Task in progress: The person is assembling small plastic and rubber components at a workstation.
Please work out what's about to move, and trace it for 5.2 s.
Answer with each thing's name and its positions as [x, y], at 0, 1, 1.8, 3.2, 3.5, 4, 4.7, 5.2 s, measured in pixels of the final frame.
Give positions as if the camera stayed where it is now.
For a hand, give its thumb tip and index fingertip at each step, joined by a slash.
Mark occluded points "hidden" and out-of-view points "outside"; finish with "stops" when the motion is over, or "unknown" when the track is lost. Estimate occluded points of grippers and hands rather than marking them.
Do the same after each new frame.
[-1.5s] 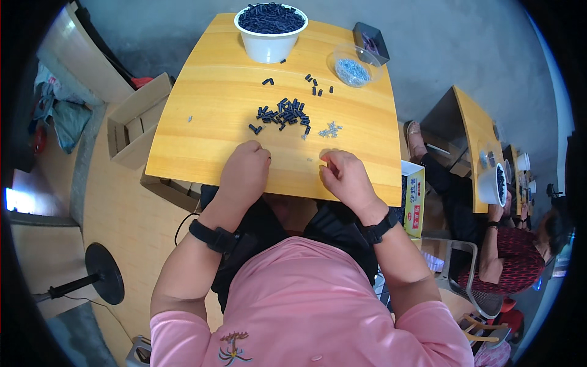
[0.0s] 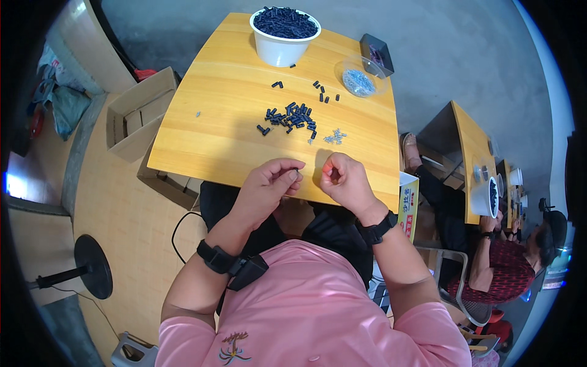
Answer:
black cylindrical sleeve: [295, 171] [314, 170] [314, 174] [314, 178] [309, 175] [301, 170] [269, 155] [272, 158]
left hand: [294, 173]/[301, 165] [309, 174]/[312, 167] [313, 177]/[316, 173] [313, 180]/[316, 179] [314, 178]/[319, 178] [296, 170]/[301, 169] [264, 157]/[269, 157] [267, 160]/[272, 159]
right hand: [325, 175]/[330, 173] [330, 165]/[326, 159] [321, 171]/[318, 166] [318, 188]/[317, 169] [317, 187]/[317, 173] [310, 181]/[309, 164] [288, 124]/[292, 125] [288, 128]/[292, 128]

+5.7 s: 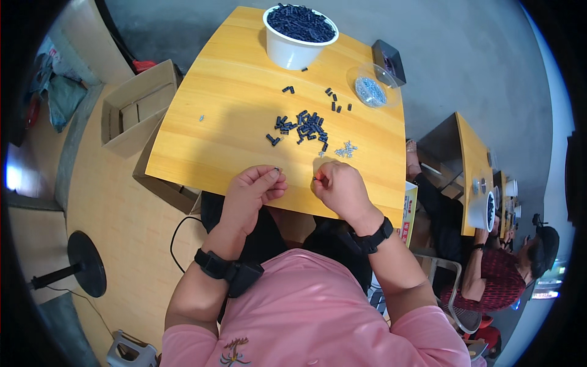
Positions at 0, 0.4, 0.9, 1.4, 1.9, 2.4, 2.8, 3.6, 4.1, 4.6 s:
black cylindrical sleeve: [276, 170] [276, 169] [304, 187] [324, 200] [327, 202] [329, 205] [328, 202] [315, 189] [316, 192] [313, 195]
small black plastic pin: hidden [319, 183] [324, 188] [330, 195] [332, 199] [332, 201] [332, 198] hidden hidden hidden
left hand: [273, 171]/[278, 171] [272, 171]/[277, 171] [301, 190]/[303, 186] [322, 205]/[323, 199] [327, 206]/[328, 201] [325, 207]/[329, 204] [323, 204]/[330, 205] [312, 193]/[319, 194] [311, 194]/[322, 196] [308, 198]/[317, 199]
right hand: [321, 178]/[325, 180] [325, 184]/[326, 180] [324, 178]/[326, 177] [338, 192]/[335, 185] [338, 198]/[336, 189] [337, 201]/[336, 192] [338, 199]/[336, 191] [319, 203]/[318, 183] [310, 206]/[317, 184] [319, 209]/[322, 193]

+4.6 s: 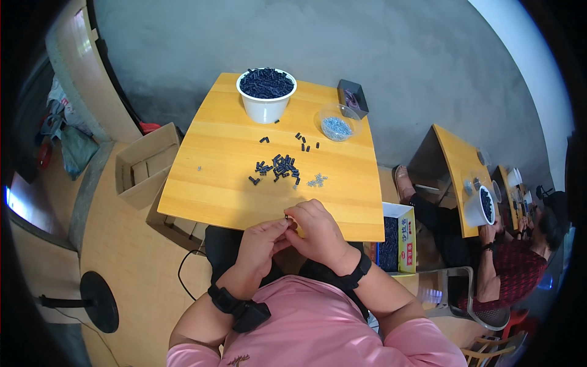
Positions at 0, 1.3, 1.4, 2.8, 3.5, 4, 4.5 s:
black cylindrical sleeve: [286, 217] hidden hidden [202, 235] hidden hidden hidden
left hand: [283, 221]/[292, 222] [290, 250]/[294, 251] [289, 249]/[294, 250] [198, 237]/[205, 238] [258, 237]/[266, 238] [259, 236]/[268, 237] [256, 232]/[263, 233]
right hand: [293, 228]/[291, 214] [286, 261]/[296, 251] [285, 261]/[296, 251] [272, 240]/[279, 236] [268, 245]/[273, 240] [266, 243]/[272, 238] [268, 241]/[277, 237]

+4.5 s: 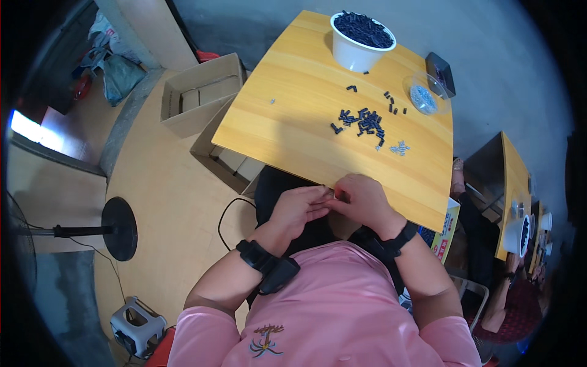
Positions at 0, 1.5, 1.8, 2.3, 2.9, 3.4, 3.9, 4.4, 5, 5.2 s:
black cylindrical sleeve: [338, 130] [338, 130] [338, 130] [335, 135] [349, 166] [356, 171] [358, 173] [356, 176] [344, 168] [340, 165]
left hand: [321, 187]/[327, 189] [306, 150]/[309, 146] [307, 149]/[311, 146] [307, 151]/[312, 147] [340, 164]/[342, 162] [347, 174]/[351, 168] [352, 177]/[354, 172] [353, 178]/[354, 171] [351, 178]/[350, 166] [351, 175]/[352, 170]
right hand: [334, 201]/[344, 197] [344, 182]/[347, 178] [346, 133]/[346, 132] [343, 139]/[342, 137] [349, 172]/[353, 164] [359, 177]/[359, 169] [365, 180]/[363, 172] [361, 183]/[361, 174] [354, 185]/[355, 172] [352, 183]/[353, 169]

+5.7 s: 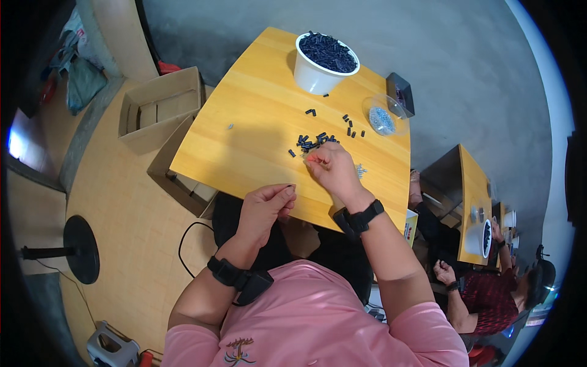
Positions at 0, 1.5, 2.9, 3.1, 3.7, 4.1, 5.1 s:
black cylindrical sleeve: [291, 186] [322, 213] [314, 198] [310, 197] [301, 196] [297, 192] [309, 193]
left hand: [291, 189]/[294, 189] [318, 219]/[319, 211] [313, 198]/[314, 199] [315, 202]/[316, 202] [301, 200]/[305, 200] [295, 194]/[300, 194] [311, 199]/[311, 196]
right hand: [313, 163]/[313, 161] [334, 214]/[330, 211] [318, 208]/[322, 194] [318, 211]/[324, 198] [328, 186]/[329, 176] [324, 162]/[322, 161] [330, 186]/[330, 184]

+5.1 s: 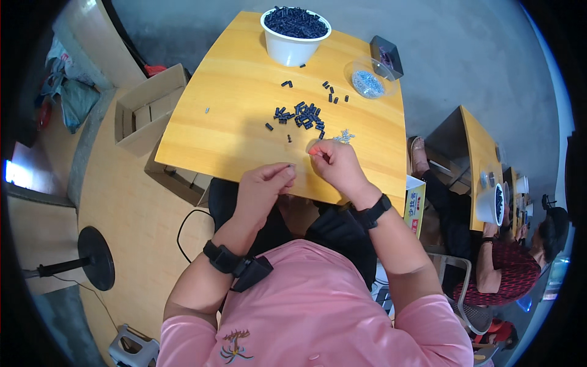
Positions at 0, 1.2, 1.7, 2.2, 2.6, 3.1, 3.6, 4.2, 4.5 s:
black cylindrical sleeve: [290, 165] [260, 151] [264, 155] [273, 161] [284, 167] [302, 176] [304, 178] [303, 179] [300, 176]
small black plastic pin: [289, 139] [289, 139] [281, 142] [283, 144] [299, 145] [307, 175] [303, 179] [294, 178] [289, 176]
left hand: [292, 171]/[294, 169] [260, 154]/[266, 153] [265, 158]/[269, 156] [273, 164]/[276, 160] [285, 171]/[287, 166] [300, 180]/[304, 174] [300, 183]/[306, 177] [299, 180]/[306, 180] [296, 178]/[304, 178]
right hand: [315, 157]/[314, 154] [300, 140]/[298, 138] [296, 144]/[293, 141] [295, 145]/[292, 143] [304, 151]/[301, 143] [314, 171]/[309, 162] [312, 176]/[308, 169] [310, 177]/[306, 168] [307, 175]/[303, 166]

